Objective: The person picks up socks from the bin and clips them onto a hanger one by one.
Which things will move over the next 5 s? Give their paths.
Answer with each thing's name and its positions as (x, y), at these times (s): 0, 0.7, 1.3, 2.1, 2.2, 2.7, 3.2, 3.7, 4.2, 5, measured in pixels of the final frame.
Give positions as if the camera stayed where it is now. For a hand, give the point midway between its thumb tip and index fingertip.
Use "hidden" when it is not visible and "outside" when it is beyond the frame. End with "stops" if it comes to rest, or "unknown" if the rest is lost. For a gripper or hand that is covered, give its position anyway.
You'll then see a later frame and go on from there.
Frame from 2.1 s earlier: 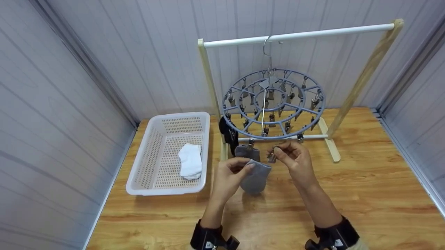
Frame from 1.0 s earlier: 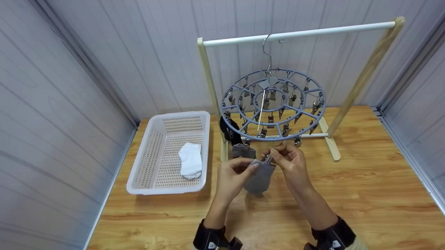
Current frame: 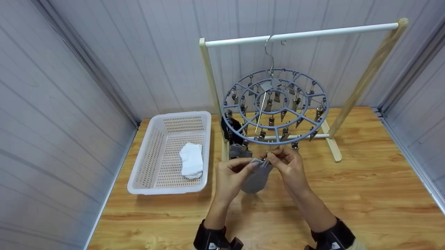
gray sock: (256, 177) (257, 177) (252, 173) (237, 167) (236, 166) (234, 166) (236, 168) (237, 169) (239, 170) (259, 161)
left hand: (254, 160) (252, 160) (244, 158) (229, 152) (227, 152) (224, 152) (227, 153) stops
right hand: (266, 155) (262, 154) (261, 149) (279, 142) (281, 141) (275, 143) stops

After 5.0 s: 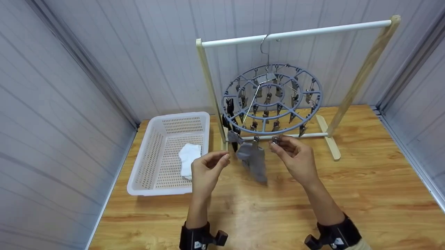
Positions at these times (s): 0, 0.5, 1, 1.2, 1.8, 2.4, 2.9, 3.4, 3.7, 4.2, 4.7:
left hand: (227, 153) (219, 151) (205, 148) (202, 145) (191, 131) (191, 131) (190, 133) (189, 141) stops

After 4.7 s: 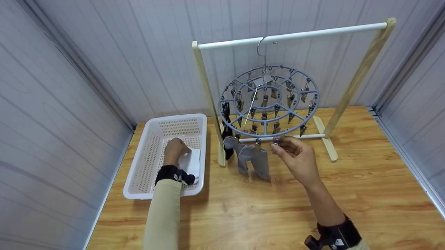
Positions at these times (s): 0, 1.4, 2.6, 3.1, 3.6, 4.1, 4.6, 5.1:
white sock: (191, 162) (185, 163) (224, 174) (240, 170) (247, 173) (259, 178) (262, 177) (263, 176)
left hand: (184, 149) (182, 137) (216, 152) (233, 157) (243, 159) (254, 162) (257, 162) (259, 161)

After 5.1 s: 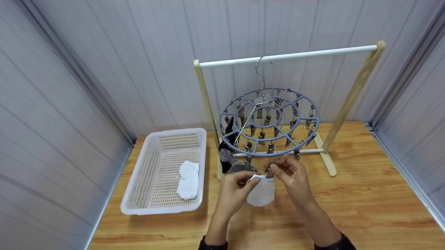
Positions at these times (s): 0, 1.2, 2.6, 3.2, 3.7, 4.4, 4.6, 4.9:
white sock: (261, 190) (256, 189) (240, 183) (232, 181) (232, 183) (233, 184) (235, 185) (237, 185)
left hand: (258, 176) (256, 173) (237, 167) (227, 165) (228, 166) (229, 166) (231, 167) (232, 169)
right hand: (269, 164) (263, 167) (282, 155) (285, 153) (274, 154) stops

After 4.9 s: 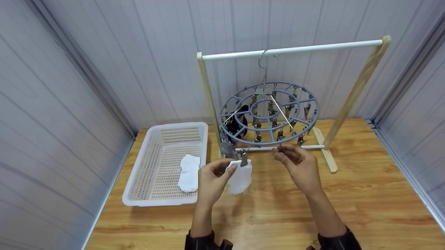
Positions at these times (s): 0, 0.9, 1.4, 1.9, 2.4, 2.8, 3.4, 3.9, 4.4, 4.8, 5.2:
white sock: (240, 177) (253, 170) stops
left hand: (234, 162) (234, 164) (224, 161) (223, 160) (212, 158) (201, 152) (190, 143) (183, 150) (179, 154) (181, 161) (182, 163)

